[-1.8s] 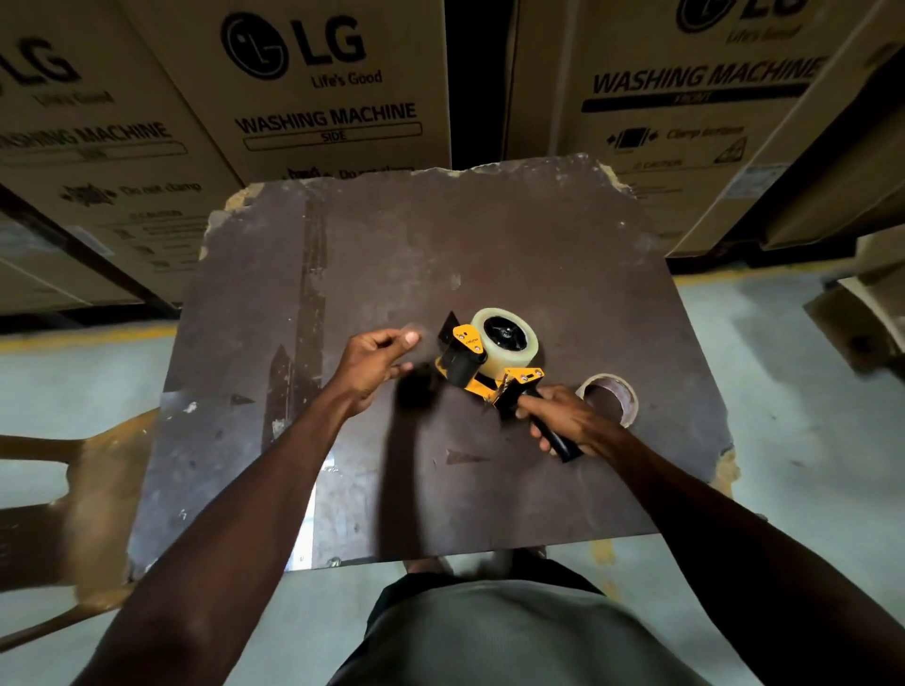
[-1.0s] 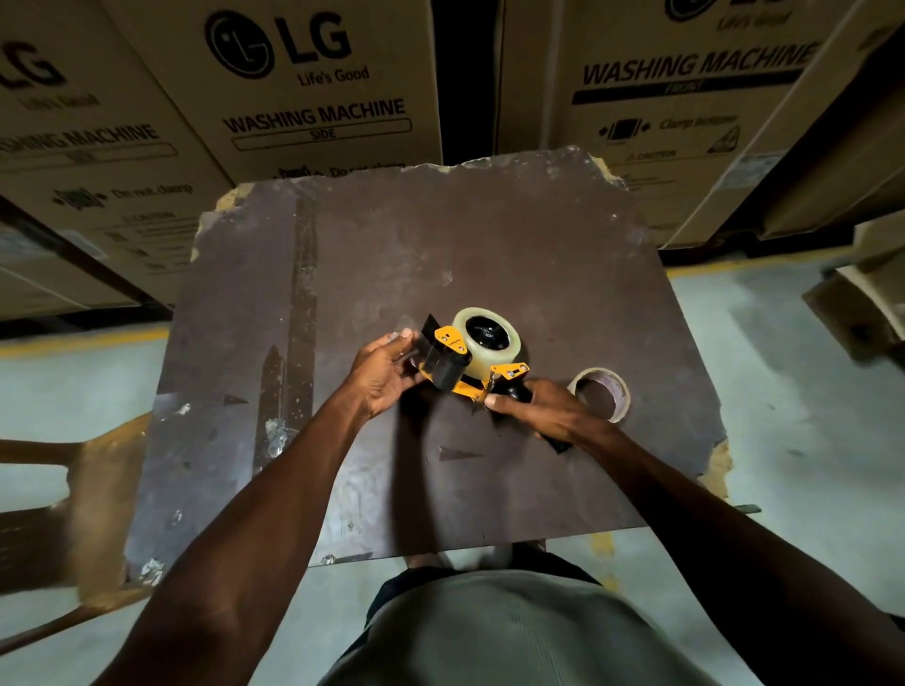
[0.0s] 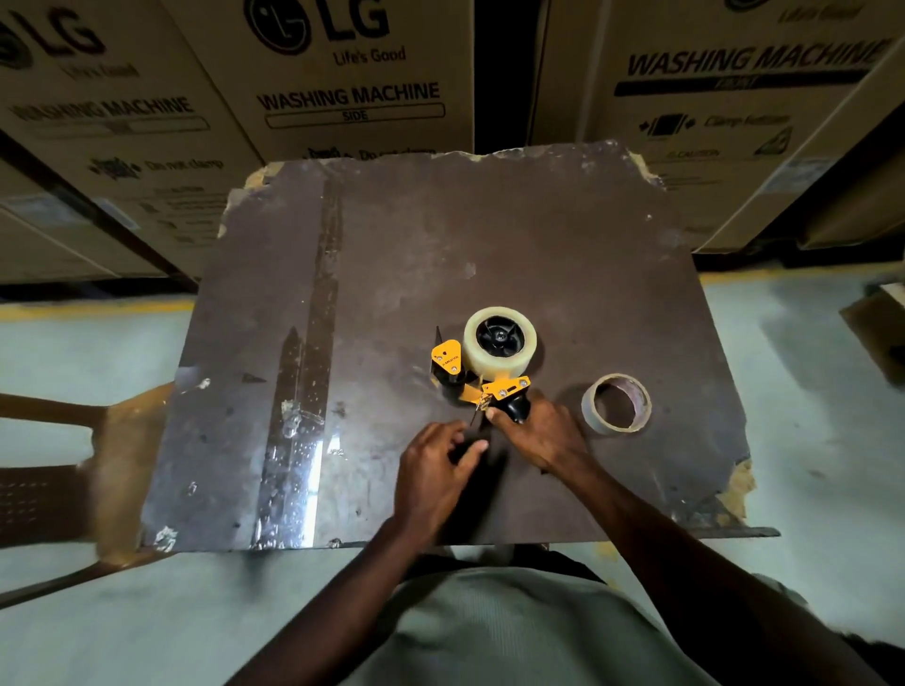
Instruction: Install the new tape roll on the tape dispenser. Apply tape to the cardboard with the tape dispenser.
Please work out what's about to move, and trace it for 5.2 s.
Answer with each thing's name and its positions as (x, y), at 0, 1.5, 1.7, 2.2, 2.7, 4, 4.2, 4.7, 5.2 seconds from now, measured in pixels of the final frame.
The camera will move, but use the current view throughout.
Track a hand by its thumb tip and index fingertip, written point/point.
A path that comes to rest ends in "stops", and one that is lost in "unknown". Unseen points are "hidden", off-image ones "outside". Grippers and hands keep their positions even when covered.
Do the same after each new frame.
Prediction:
yellow and black tape dispenser with clear tape roll: (491, 368) (498, 378) (500, 376) (508, 380) (531, 368) (499, 384) (502, 391) (499, 391) (494, 392)
left hand: (481, 443)/(468, 431) (440, 400)/(422, 319) (424, 394)/(427, 377) (424, 360)/(423, 358) (424, 337)/(433, 335) (436, 341)/(430, 334) (436, 342)/(432, 337) (431, 372)/(447, 353) (441, 407)/(451, 354)
right hand: (487, 407)/(516, 411) (515, 428)/(525, 433) (522, 426)/(529, 432) (531, 428)/(534, 432) (534, 440)/(546, 416) (506, 447)/(519, 428) (512, 452)/(530, 434) (507, 446)/(524, 434) (503, 447)/(521, 430)

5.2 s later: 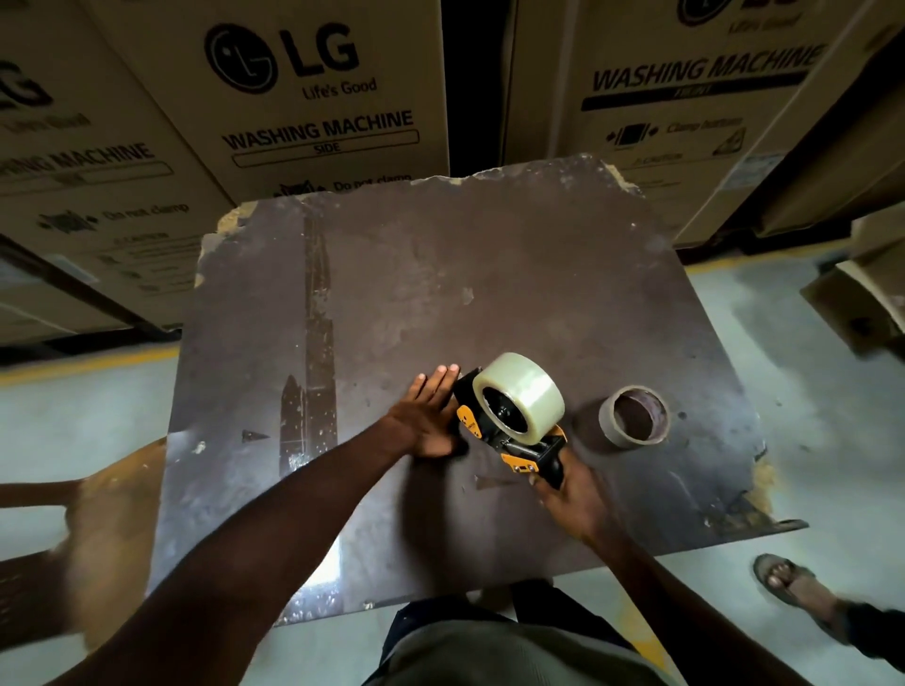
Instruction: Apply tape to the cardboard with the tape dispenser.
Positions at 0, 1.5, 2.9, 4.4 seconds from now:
yellow and black tape dispenser with clear tape roll: (513, 420) (561, 479) (555, 481) (680, 629)
strip of clear tape: hidden (485, 416) (475, 405) (556, 487)
left hand: (459, 441)/(460, 384) (466, 434)/(471, 383) (494, 487)/(496, 435) (510, 493)/(511, 426)
right hand: (533, 477)/(545, 455) (592, 542)/(608, 520) (589, 547)/(597, 542) outside

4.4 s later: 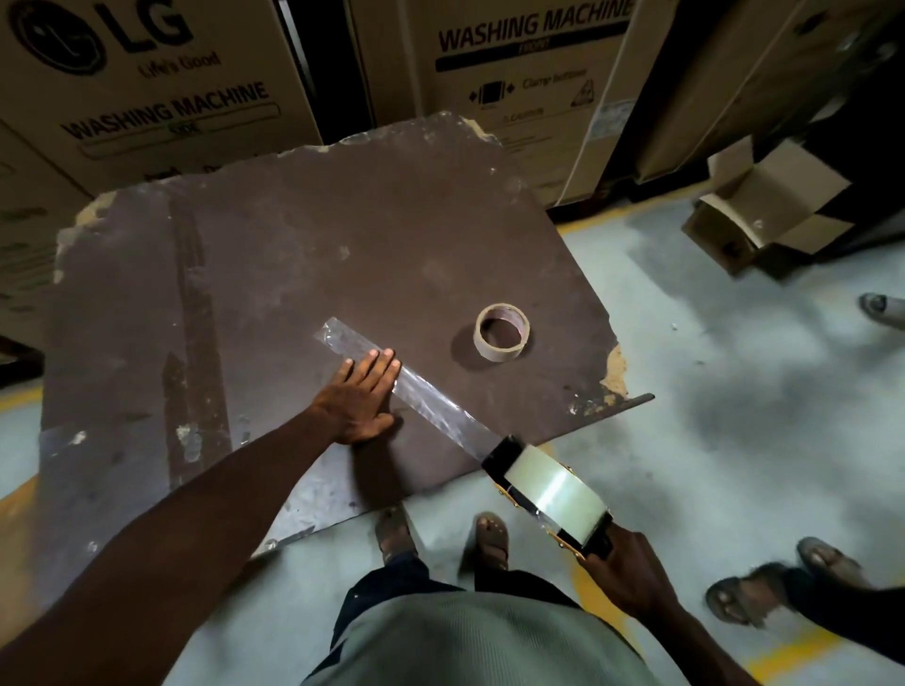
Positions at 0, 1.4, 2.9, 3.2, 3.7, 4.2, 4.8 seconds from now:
yellow and black tape dispenser with clear tape roll: (552, 499) (555, 504) (596, 542) (568, 487) (484, 385) (406, 316) (389, 262)
left hand: (392, 416)/(394, 361) (403, 429)/(409, 374) (419, 441)/(415, 381) (446, 474)/(444, 407) (443, 518)/(442, 459) (387, 502)/(383, 448) (325, 438)/(326, 389)
right hand: (585, 556)/(599, 556) (582, 555)/(591, 550) (622, 602)/(632, 597) (595, 552)/(606, 555) (512, 444)/(526, 442) (418, 384)/(423, 388) (379, 319)/(377, 318)

